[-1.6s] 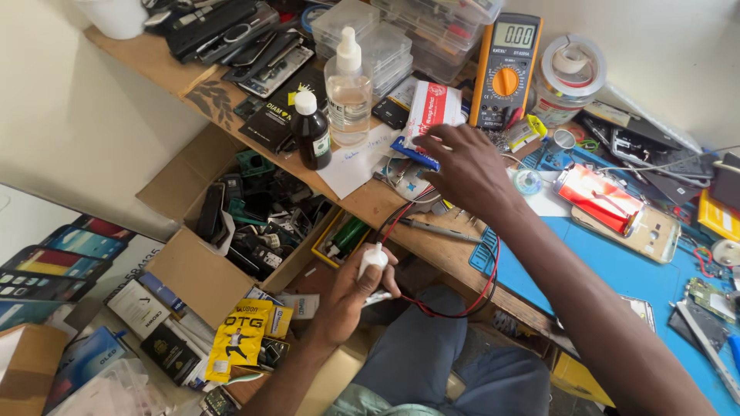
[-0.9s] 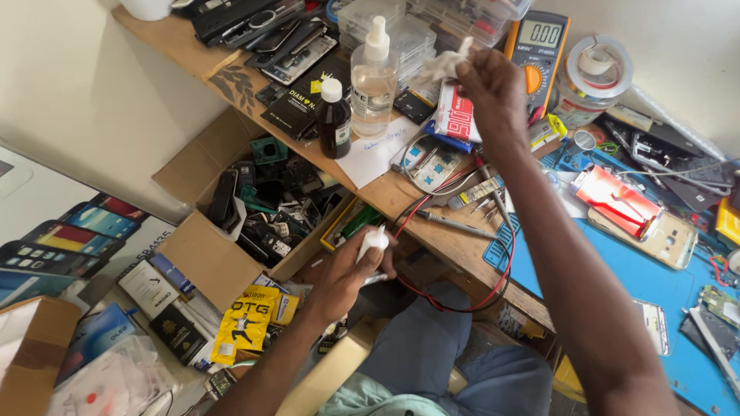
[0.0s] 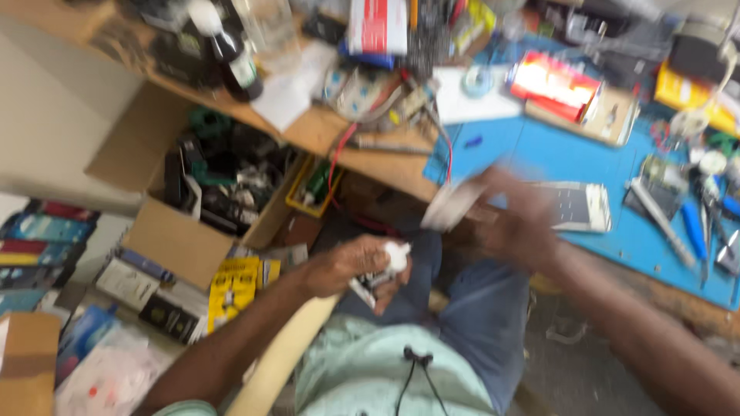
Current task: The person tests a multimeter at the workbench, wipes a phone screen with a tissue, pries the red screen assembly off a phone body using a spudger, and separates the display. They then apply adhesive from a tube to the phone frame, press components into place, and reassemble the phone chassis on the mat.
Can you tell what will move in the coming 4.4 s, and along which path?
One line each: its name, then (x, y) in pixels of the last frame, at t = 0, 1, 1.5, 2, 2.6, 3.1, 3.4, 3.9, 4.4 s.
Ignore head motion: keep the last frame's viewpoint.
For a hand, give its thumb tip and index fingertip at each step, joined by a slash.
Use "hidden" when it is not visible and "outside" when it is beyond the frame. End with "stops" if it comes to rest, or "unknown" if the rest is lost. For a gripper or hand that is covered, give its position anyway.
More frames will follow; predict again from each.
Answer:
white glue tube: (384, 266) (377, 235) (405, 243) (389, 234) (384, 229) (385, 229) (385, 229) (387, 224) (369, 104)
crumpled white tissue: (451, 205) (373, 116) stops
small blue cap: (473, 142) (475, 145) (441, 215) (421, 213) (414, 207) (415, 209) (417, 208) (403, 219) (387, 103)
left hand: (383, 255)/(400, 281) (381, 239)/(391, 224) (420, 254)/(413, 220) (407, 247)/(401, 216) (403, 243)/(399, 214) (404, 244)/(399, 216) (406, 244)/(400, 216) (404, 241)/(396, 208) (364, 119)/(371, 87)
right hand: (467, 209)/(464, 194) (489, 139)/(467, 132) (445, 209)/(442, 198) (426, 211)/(425, 201) (421, 208)/(421, 196) (422, 211)/(421, 199) (424, 209)/(423, 197) (414, 223)/(418, 214) (584, 134)/(590, 126)

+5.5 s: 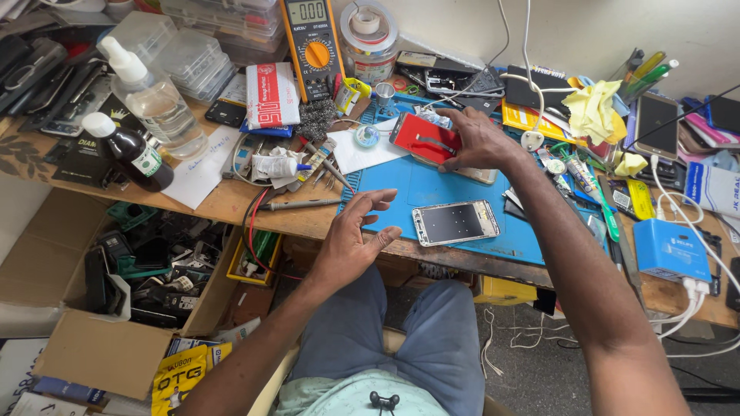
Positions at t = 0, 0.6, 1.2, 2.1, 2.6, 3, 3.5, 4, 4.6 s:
phone display with orange flex cable: (428, 140) (432, 140) (468, 131) (508, 191) (399, 269) (397, 285) (373, 265) stops
red protective film: (428, 140) (432, 140) (468, 131) (508, 191) (399, 268) (397, 285) (373, 265) stops
gold phone back cover: (472, 171) (471, 167) (415, 202) (427, 160) (415, 172) stops
left hand: (399, 232)/(394, 193) (403, 212)/(398, 180) (383, 216)/(426, 162) (436, 168)/(428, 125) (361, 251)/(416, 241) (359, 269)/(414, 264) (336, 248)/(389, 237) (336, 250)/(387, 234) (326, 252)/(379, 233)
right hand: (432, 177)/(428, 104) (438, 133)/(431, 112) (489, 149)/(492, 123) (521, 223)/(532, 192) (438, 278)/(447, 255) (421, 267)/(422, 250) (407, 311)/(409, 273) (385, 321)/(384, 306) (376, 324)/(375, 309)

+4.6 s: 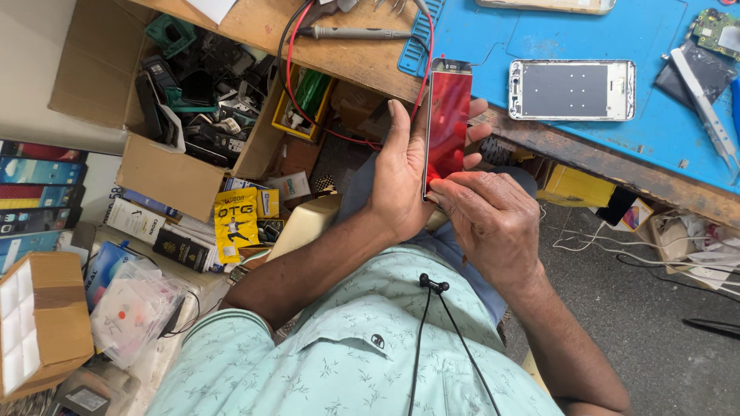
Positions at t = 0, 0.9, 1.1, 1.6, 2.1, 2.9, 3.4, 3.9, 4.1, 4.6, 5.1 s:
phone display with orange flex cable: (447, 129) (447, 131) (450, 128) (445, 130) (437, 135) (444, 165) (424, 160) (451, 179) (451, 187) stops
red protective film: (447, 129) (447, 131) (450, 128) (445, 130) (437, 135) (444, 165) (424, 160) (451, 179) (451, 187) stops
long silver tweezers: (704, 106) (704, 106) (704, 106) (704, 106) (704, 106) (704, 106) (704, 106) outside (713, 193) (586, 195) (584, 199)
left hand: (387, 104)/(460, 89) (388, 108)/(456, 93) (390, 107)/(457, 92) (389, 112)/(450, 92) (384, 115)/(444, 100) (422, 145)/(463, 132) (431, 159)/(440, 130) (459, 170)/(469, 137) (465, 175)/(478, 148) (459, 183)/(465, 163) (458, 184)/(464, 164)
right hand: (433, 199)/(436, 183) (443, 203)/(438, 187) (447, 203)/(441, 185) (438, 201)/(437, 187) (439, 203)/(431, 188) (488, 130)/(500, 109) (729, 151)/outside outside (635, 177)/(657, 170) (522, 169)/(538, 159) (520, 172)/(536, 160)

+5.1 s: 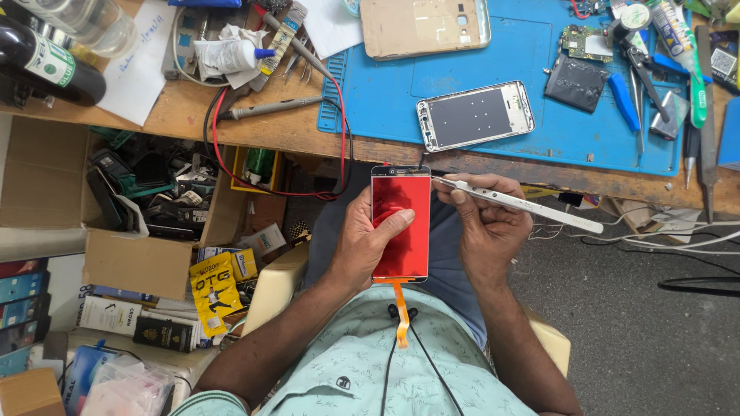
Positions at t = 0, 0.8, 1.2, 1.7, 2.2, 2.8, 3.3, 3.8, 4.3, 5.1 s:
phone display with orange flex cable: (400, 223) (398, 225) (397, 223) (398, 221) (361, 178) (353, 177) (350, 179) (352, 183) (358, 185) (361, 184)
red protective film: (400, 223) (398, 225) (397, 223) (399, 221) (361, 177) (353, 177) (350, 179) (352, 183) (358, 184) (361, 184)
long silver tweezers: (520, 205) (515, 205) (513, 205) (524, 204) (510, 236) (495, 241) (494, 245) (491, 250) (484, 236) (477, 247)
left hand: (408, 214)/(409, 194) (406, 213)/(407, 190) (406, 211)/(407, 188) (407, 206)/(410, 181) (336, 161)/(339, 119) (323, 160)/(347, 131) (318, 164)/(345, 134) (320, 165)/(349, 138) (323, 167)/(353, 140) (319, 169)/(363, 144)

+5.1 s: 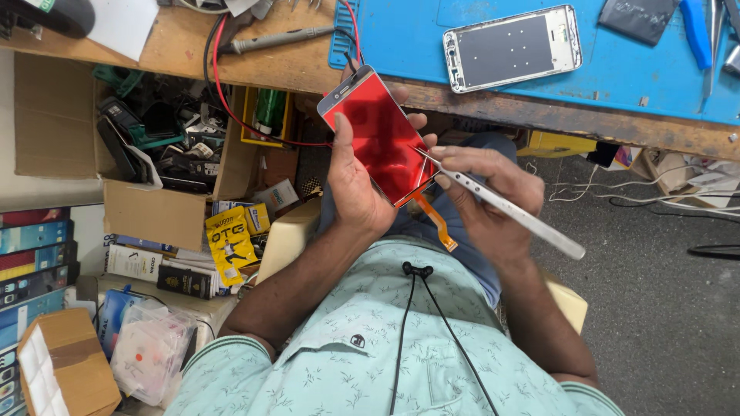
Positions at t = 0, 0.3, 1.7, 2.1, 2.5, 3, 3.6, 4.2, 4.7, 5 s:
phone display with orange flex cable: (378, 136) (376, 135) (396, 135) (405, 135) (434, 134) outside outside (686, 32) (667, 46) (664, 46)
red protective film: (378, 136) (378, 135) hidden hidden outside stops
white phone frame: (512, 49) (512, 49) (512, 49) (512, 49) (512, 49) (512, 49) (502, 32) (466, 3) stops
long silver tweezers: (503, 206) (507, 184) hidden hidden hidden hidden hidden hidden hidden hidden
left hand: (332, 119)/(380, 91) (319, 122)/(374, 80) (355, 108)/(388, 64) (392, 103)/(420, 77) (421, 94)/(467, 87) (451, 115)/outside (451, 68)/outside (423, 22)/outside stops

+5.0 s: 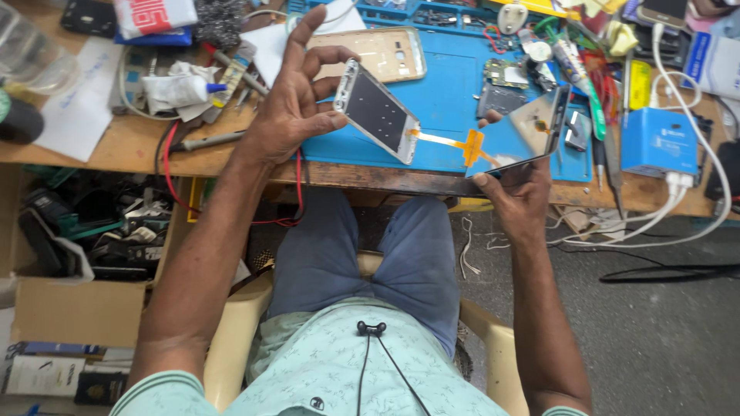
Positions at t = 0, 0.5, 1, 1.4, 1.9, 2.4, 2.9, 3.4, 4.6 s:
phone display with orange flex cable: (523, 133) (504, 116) (475, 107) (447, 114) (428, 114) (426, 113) (424, 116) (426, 117) (418, 107)
white phone frame: (377, 111) (380, 111) (390, 115) (392, 121) (388, 121) (386, 121) (385, 121) (385, 120) (392, 122)
left hand: (345, 124)/(315, 15) (355, 125)/(322, 14) (363, 125)/(333, 12) (369, 131)/(347, 20) (367, 131)/(350, 31) (367, 131)/(349, 33) (367, 132)/(349, 34) (367, 130)/(348, 33) (380, 133)/(361, 37)
right hand: (471, 175)/(510, 121) (460, 168)/(499, 108) (444, 168)/(477, 90) (440, 167)/(468, 76) (427, 168)/(434, 86) (426, 169)/(434, 86) (426, 173)/(432, 89) (431, 171)/(434, 90) (432, 162)/(421, 86)

